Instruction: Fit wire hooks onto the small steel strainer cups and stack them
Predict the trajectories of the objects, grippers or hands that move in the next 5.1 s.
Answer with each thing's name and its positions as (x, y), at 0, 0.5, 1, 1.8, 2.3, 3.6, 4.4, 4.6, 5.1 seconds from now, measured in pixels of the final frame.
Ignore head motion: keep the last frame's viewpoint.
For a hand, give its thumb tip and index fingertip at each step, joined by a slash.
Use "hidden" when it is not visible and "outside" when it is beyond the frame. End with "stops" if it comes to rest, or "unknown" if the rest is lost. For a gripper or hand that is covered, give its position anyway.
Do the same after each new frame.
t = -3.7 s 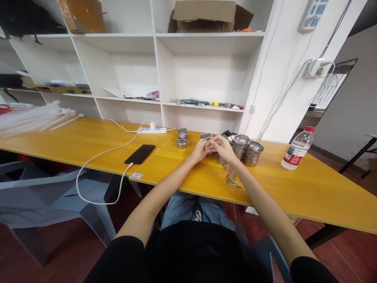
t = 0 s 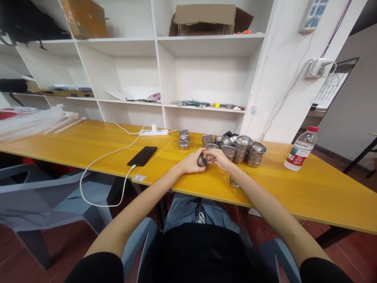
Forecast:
small steel strainer cup: (202, 160) (202, 160) (202, 160) (202, 161) (202, 161) (200, 160) (201, 161) (201, 161) (194, 146)
left hand: (204, 167)/(208, 151) (204, 168)/(208, 152) (205, 168)/(208, 151) (206, 168)/(205, 157) (206, 168)/(205, 158) (205, 169)/(203, 158) (207, 169)/(206, 157) (207, 169)/(206, 157) (200, 152)/(194, 139)
right hand: (204, 152)/(206, 157) (204, 153)/(205, 158) (204, 153)/(205, 158) (204, 157)/(207, 162) (203, 156)/(207, 162) (204, 166)/(205, 165) (207, 166)/(206, 167) (207, 166)/(205, 167) (205, 151)/(205, 153)

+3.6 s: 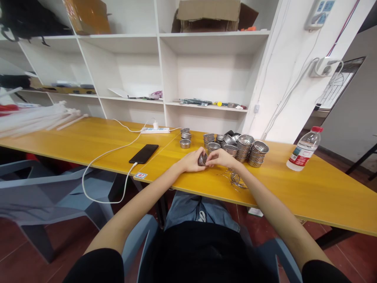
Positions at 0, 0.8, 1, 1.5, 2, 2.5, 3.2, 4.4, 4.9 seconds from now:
small steel strainer cup: (202, 159) (203, 160) (203, 160) (196, 145) (185, 138) stops
left hand: (206, 168)/(205, 156) (209, 168)/(207, 156) (209, 168)/(208, 156) (201, 150)/(195, 137) (190, 140)/(182, 137) (190, 141)/(184, 138) (190, 142)/(183, 140) (192, 140)/(188, 133) (210, 152)/(216, 146)
right hand: (206, 165)/(207, 164) (208, 165)/(207, 166) (208, 165)/(206, 166) (207, 150)/(207, 152) (204, 160)/(202, 162) (203, 161)/(202, 164) (203, 162)/(201, 165) (204, 162)/(202, 165) (212, 143)/(212, 150)

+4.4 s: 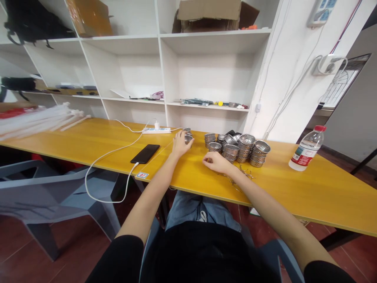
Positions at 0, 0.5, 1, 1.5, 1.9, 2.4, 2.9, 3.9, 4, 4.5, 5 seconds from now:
small steel strainer cup: (231, 149) (230, 147) (229, 146) (226, 148) (224, 146) (206, 148) (208, 164) (208, 164) (208, 164) (204, 158) (203, 159)
thin wire hook: hidden hidden hidden hidden hidden hidden hidden (227, 173) (226, 172) (208, 147) (208, 151)
left hand: (193, 140)/(189, 133) (211, 152)/(217, 146) (211, 152)/(212, 146) (210, 151)/(211, 146) (211, 150)/(211, 144) (213, 155)/(210, 140) (212, 173)/(214, 159) (213, 174)/(212, 158) (213, 174)/(212, 158) (207, 167)/(206, 145) (209, 169)/(207, 146)
right hand: (205, 162)/(203, 165) (213, 143)/(213, 149) (227, 140)/(229, 146) (223, 149)/(224, 152) (222, 142)/(223, 146) (206, 148)/(205, 149) (237, 179)/(239, 179) (229, 177)/(228, 176) (227, 175)/(228, 174) (210, 154)/(213, 151) (210, 147)/(212, 151)

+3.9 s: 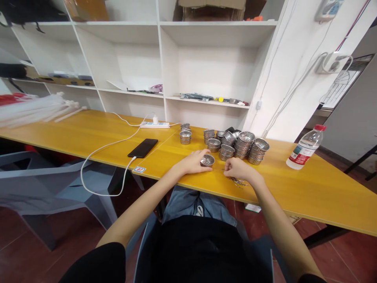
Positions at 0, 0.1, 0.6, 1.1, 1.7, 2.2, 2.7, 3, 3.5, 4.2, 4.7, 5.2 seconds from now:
thin wire hook: (226, 170) (225, 169) (208, 143) (207, 147) (207, 150) (206, 152) stops
left hand: (212, 170)/(212, 154) (212, 170)/(212, 154) (206, 163)/(206, 141) (208, 165)/(207, 142) (205, 163)/(207, 144) (203, 164)/(208, 143) (204, 164)/(209, 144) (203, 165)/(209, 144) (205, 166)/(210, 146) (204, 165)/(207, 152) stops
right hand: (228, 174)/(227, 172) (226, 172)/(226, 171) (210, 150)/(213, 147) (210, 143)/(211, 147) (207, 145)/(211, 150) (205, 149)/(210, 154) (205, 149)/(211, 155) (204, 150)/(210, 155) (205, 151)/(212, 158) stops

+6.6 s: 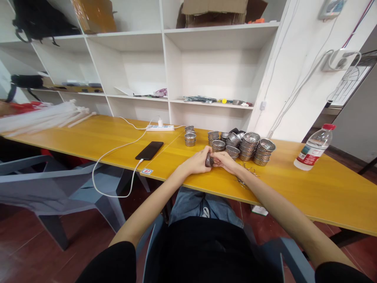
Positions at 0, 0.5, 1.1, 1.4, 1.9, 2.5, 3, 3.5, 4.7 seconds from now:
small steel strainer cup: (209, 160) (208, 160) (207, 159) (207, 159) (207, 159) (207, 157) (190, 133) (189, 132) (192, 135)
left hand: (209, 168)/(212, 155) (209, 168)/(211, 155) (212, 168)/(210, 154) (210, 169)/(211, 155) (209, 168)/(211, 155) (209, 165)/(210, 150) (195, 138)/(188, 129) (195, 132)/(187, 130) (196, 142)/(191, 134)
right hand: (209, 154)/(218, 160) (210, 154)/(217, 161) (210, 163)/(209, 163) (209, 165)/(208, 165) (210, 164)/(209, 165) (211, 157)/(210, 159) (211, 160)/(211, 163) stops

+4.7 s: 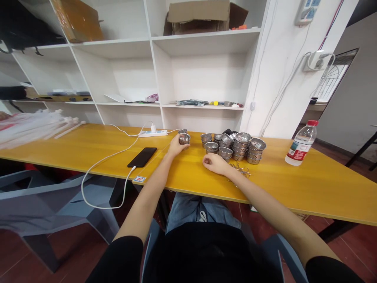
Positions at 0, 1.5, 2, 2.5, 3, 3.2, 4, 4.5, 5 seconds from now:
left hand: (189, 145)/(184, 137) (190, 142)/(184, 137) (189, 144)/(183, 135) (189, 139)/(183, 133) (189, 137)/(181, 132) (188, 136)/(181, 133) (183, 131)/(178, 128) (210, 152)/(214, 144) (209, 152)/(210, 151)
right hand: (205, 164)/(204, 165) (206, 164)/(204, 165) (206, 164)/(204, 165) (206, 164)/(204, 165) (206, 164)/(204, 165) (206, 165)/(203, 165) (208, 152)/(208, 154) (217, 146)/(218, 149) (212, 153)/(214, 158)

